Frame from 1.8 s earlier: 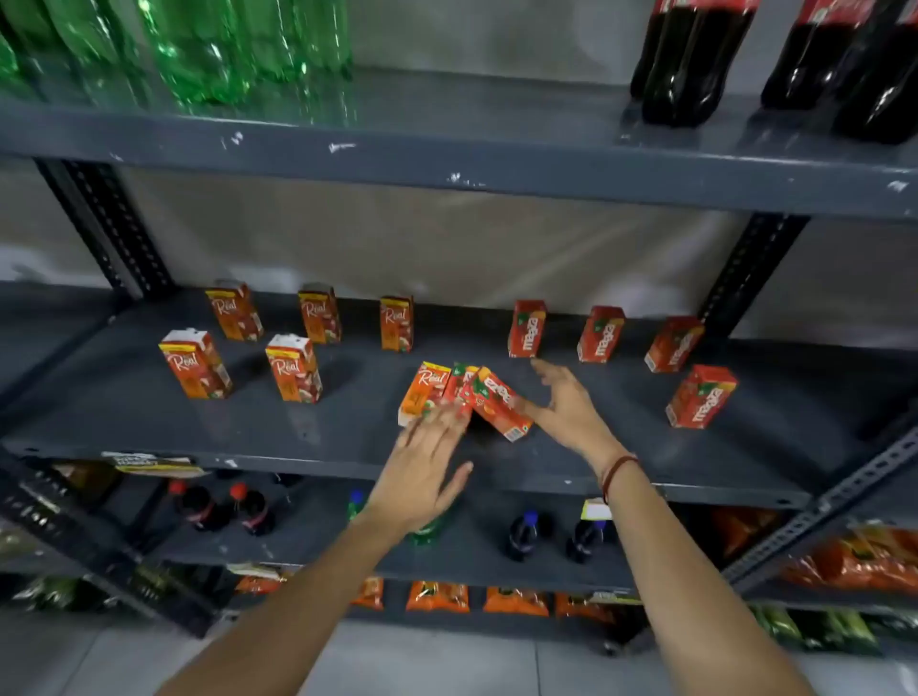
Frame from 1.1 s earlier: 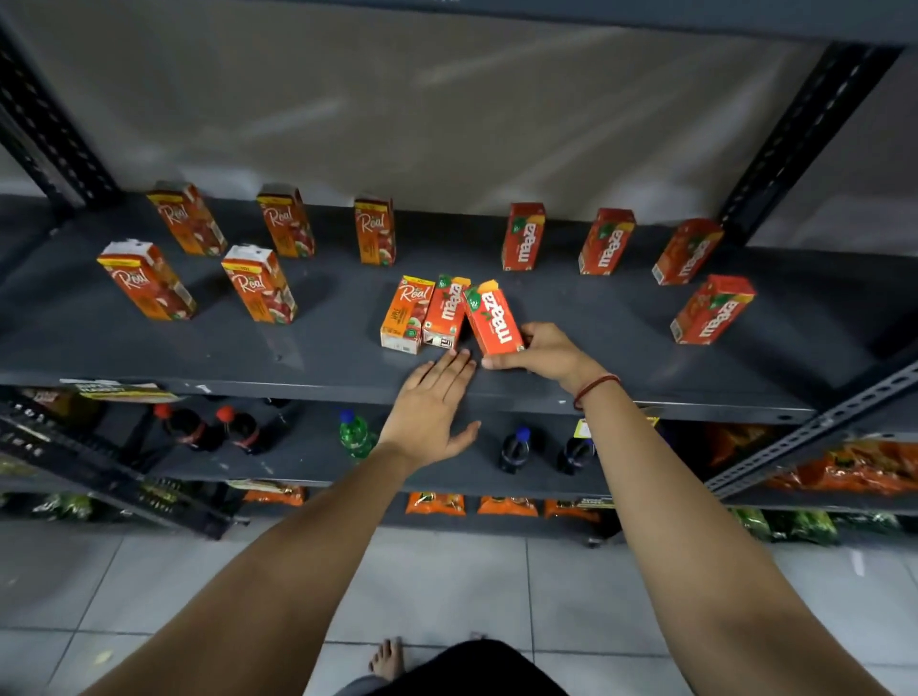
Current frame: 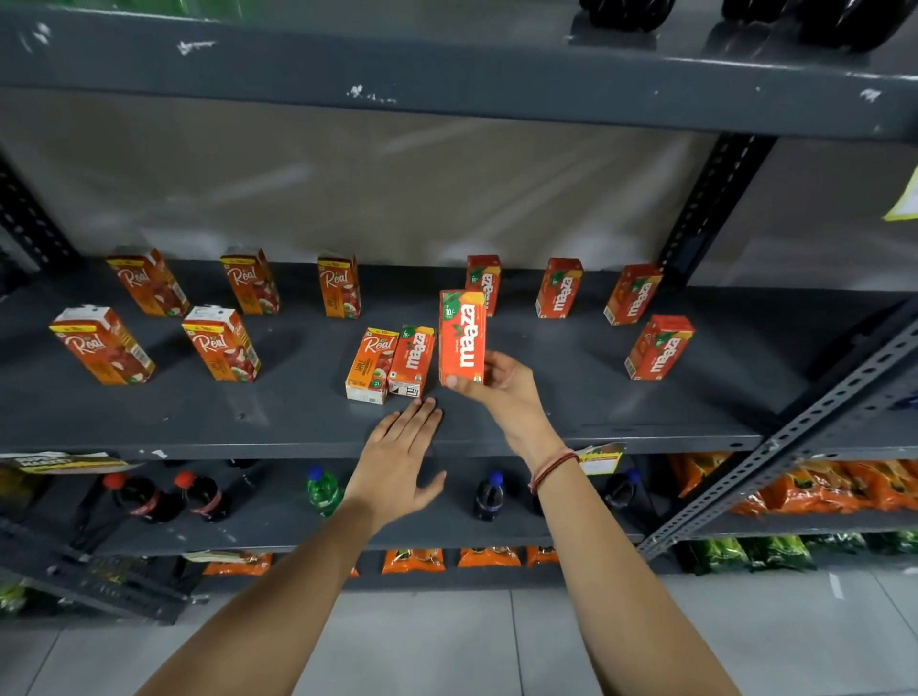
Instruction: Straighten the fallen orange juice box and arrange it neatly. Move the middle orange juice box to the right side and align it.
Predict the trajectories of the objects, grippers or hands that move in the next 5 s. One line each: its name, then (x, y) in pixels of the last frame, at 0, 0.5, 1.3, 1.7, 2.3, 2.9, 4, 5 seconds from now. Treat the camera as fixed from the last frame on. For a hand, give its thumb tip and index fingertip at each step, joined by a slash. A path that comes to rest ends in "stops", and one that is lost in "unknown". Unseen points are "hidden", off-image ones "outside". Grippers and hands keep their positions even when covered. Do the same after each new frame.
red-orange Maaza juice box: (462, 337) (529, 340) (586, 343) stops
red-orange Maaza juice box: (412, 360) (412, 360) (412, 360) (412, 360) (411, 357) (403, 355) (430, 361) (501, 342)
left hand: (442, 474)/(431, 415) (449, 461)/(439, 411) (466, 452)/(450, 408) (455, 446)/(447, 405) (403, 454)/(398, 413) (410, 458)/(399, 412) (391, 453)/(392, 424) (397, 447)/(397, 419)
right hand: (447, 380)/(463, 357) (512, 377)/(534, 360) (566, 375)/(580, 354) (579, 381)/(596, 371) (382, 371)/(409, 371) (377, 374)/(413, 366) (416, 402)/(433, 378) (482, 374)/(501, 350)

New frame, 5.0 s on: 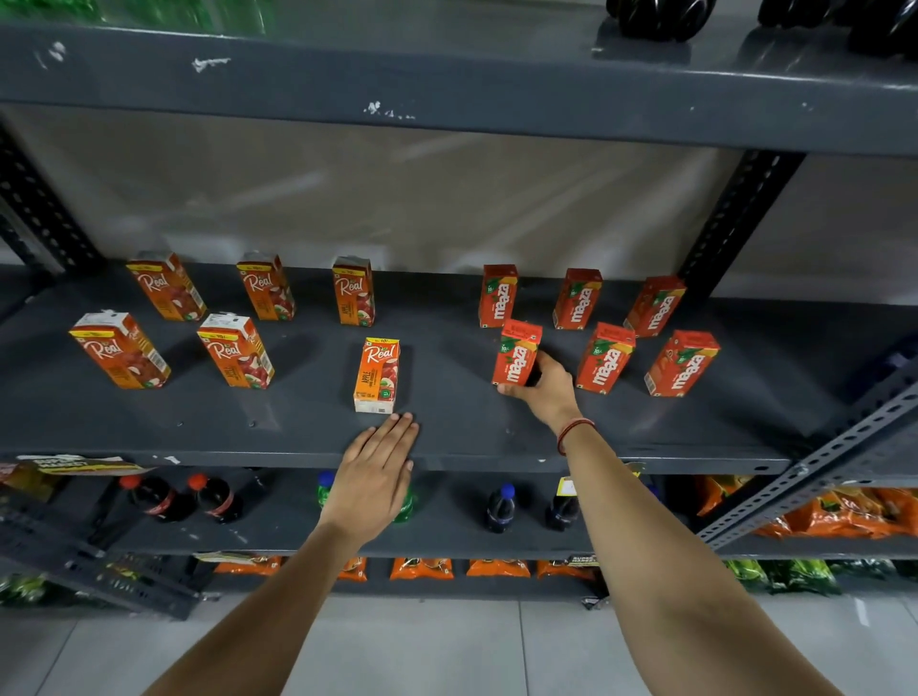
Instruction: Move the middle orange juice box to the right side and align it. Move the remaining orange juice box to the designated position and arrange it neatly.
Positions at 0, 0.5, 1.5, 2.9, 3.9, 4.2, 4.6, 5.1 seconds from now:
orange Real juice box: (377, 375) (377, 375) (369, 372) (358, 353) (346, 353) stops
left hand: (408, 460)/(409, 431) (409, 461)/(411, 428) (320, 452)/(309, 425) stops
right hand: (497, 386)/(516, 361) (498, 391)/(520, 373) (339, 395)/(373, 383) (335, 390)/(363, 367) (347, 391)/(357, 370) (346, 390)/(359, 369) (347, 393)/(361, 373) (345, 399)/(362, 371)

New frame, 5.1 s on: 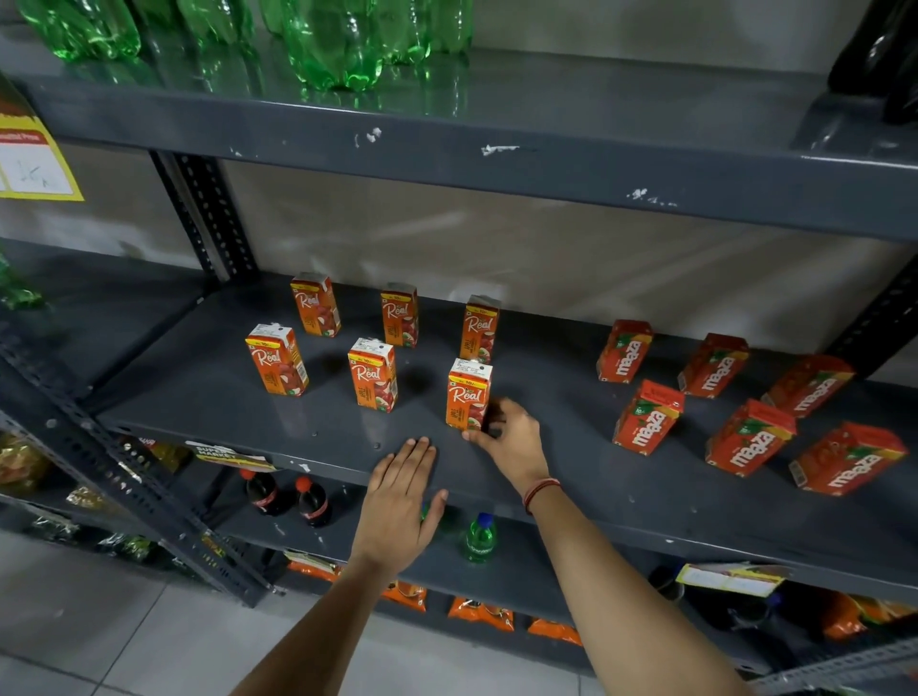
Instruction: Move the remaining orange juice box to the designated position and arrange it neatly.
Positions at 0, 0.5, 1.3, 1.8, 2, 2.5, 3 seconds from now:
left hand: (443, 488)/(432, 454) (575, 501)/(563, 467) (583, 511)/(566, 469) (584, 510)/(566, 470) (584, 512)/(564, 473) (592, 504)/(564, 473) (592, 502)/(562, 474)
right hand: (463, 435)/(481, 409) (624, 452)/(653, 458) (612, 442)/(647, 439) (609, 441)/(649, 437) (639, 460)/(684, 456) (704, 446)/(758, 462) (696, 455)/(737, 456)

